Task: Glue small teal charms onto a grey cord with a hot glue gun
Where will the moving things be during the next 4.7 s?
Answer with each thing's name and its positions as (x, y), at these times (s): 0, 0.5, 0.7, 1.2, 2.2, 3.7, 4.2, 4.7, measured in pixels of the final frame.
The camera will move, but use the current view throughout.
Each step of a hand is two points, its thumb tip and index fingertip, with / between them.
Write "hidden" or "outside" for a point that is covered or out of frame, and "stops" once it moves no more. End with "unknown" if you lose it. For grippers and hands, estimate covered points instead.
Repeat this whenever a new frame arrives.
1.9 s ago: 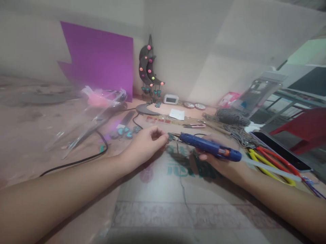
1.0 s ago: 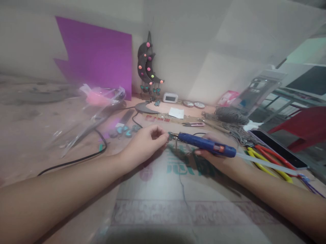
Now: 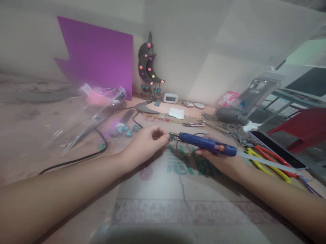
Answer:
blue hot glue gun: (206, 144) (206, 144) (205, 144) (213, 141) (189, 104) stops
grey cord: (177, 145) (177, 145) (177, 145) (179, 146) (187, 143) (185, 150) (185, 155) (186, 158)
right hand: (194, 148)/(204, 151) (194, 148)/(204, 151) (194, 148)/(205, 151) (200, 144)/(202, 149) (189, 110)/(191, 109) (179, 136)/(180, 139) (175, 139)/(178, 147) (177, 138)/(178, 140)

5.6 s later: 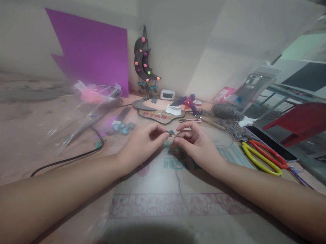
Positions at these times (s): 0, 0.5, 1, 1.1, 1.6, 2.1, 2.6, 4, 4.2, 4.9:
left hand: (168, 134)/(167, 137) (170, 136)/(168, 139) (171, 137)/(170, 140) (172, 137)/(171, 139) (168, 134)/(165, 138) (170, 136)/(167, 139) (170, 137)/(168, 139) (169, 134)/(169, 140) (165, 127)/(169, 135) (169, 136)/(168, 141)
right hand: (173, 138)/(177, 132) (175, 136)/(178, 139) (174, 135)/(174, 138) (174, 135)/(174, 139) (173, 140)/(174, 132) (175, 138)/(175, 139) (176, 136)/(176, 143) (173, 138)/(172, 142) (175, 135)/(173, 140) (173, 138)/(171, 142)

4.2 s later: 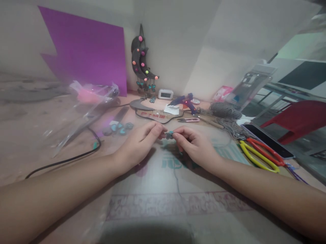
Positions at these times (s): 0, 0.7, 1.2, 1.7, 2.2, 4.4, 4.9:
grey cord: (179, 148) (178, 149) (178, 149) (179, 149) (179, 148) (183, 141) (184, 141)
left hand: (163, 127)/(167, 134) (167, 135)/(166, 140) (165, 130)/(167, 138) (161, 125)/(161, 131) (166, 134)/(167, 136) (165, 131)/(162, 136) (165, 132)/(162, 136)
right hand: (173, 134)/(171, 139) (171, 138)/(169, 141) (172, 136)/(171, 140) (173, 131)/(173, 136) (173, 131)/(172, 136) (206, 103)/(201, 106) (190, 122)/(184, 119)

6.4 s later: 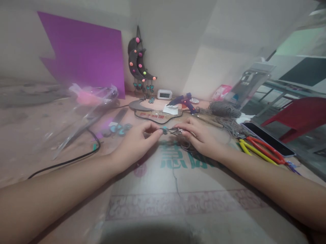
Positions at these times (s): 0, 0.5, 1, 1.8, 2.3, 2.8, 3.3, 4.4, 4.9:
small pink thread snips: (177, 131) (177, 132) (187, 119) (180, 128) stops
right hand: (182, 132)/(172, 128) (182, 132)/(173, 130) (189, 123)/(180, 118) (183, 130)/(176, 125) (184, 130)/(177, 124) (184, 131)/(175, 126) (186, 130)/(176, 123) (186, 130)/(175, 124) (185, 131)/(174, 126)

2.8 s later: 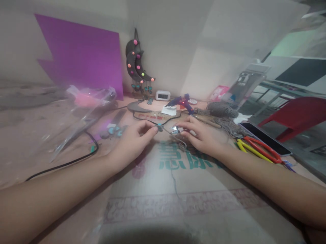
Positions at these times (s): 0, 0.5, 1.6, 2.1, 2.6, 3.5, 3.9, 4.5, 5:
small teal charm: (160, 127) (160, 127) (160, 127) (160, 128) (161, 129) hidden hidden (166, 135) (167, 135)

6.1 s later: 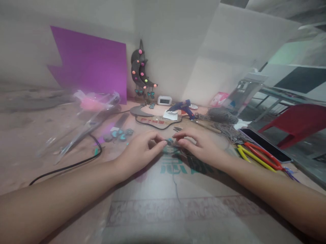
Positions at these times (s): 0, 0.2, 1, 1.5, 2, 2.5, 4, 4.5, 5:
blue hot glue gun: (181, 106) (181, 106) (181, 106) (181, 106) (181, 106) (181, 106) (181, 106) (181, 107) (174, 103)
right hand: (178, 139)/(174, 138) (174, 146)/(172, 148) (176, 140)/(172, 146) (171, 147)/(173, 152) (174, 140)/(172, 145) (172, 145)/(172, 150) (196, 120)/(193, 115) (181, 114)/(185, 112) (174, 112)/(176, 113)

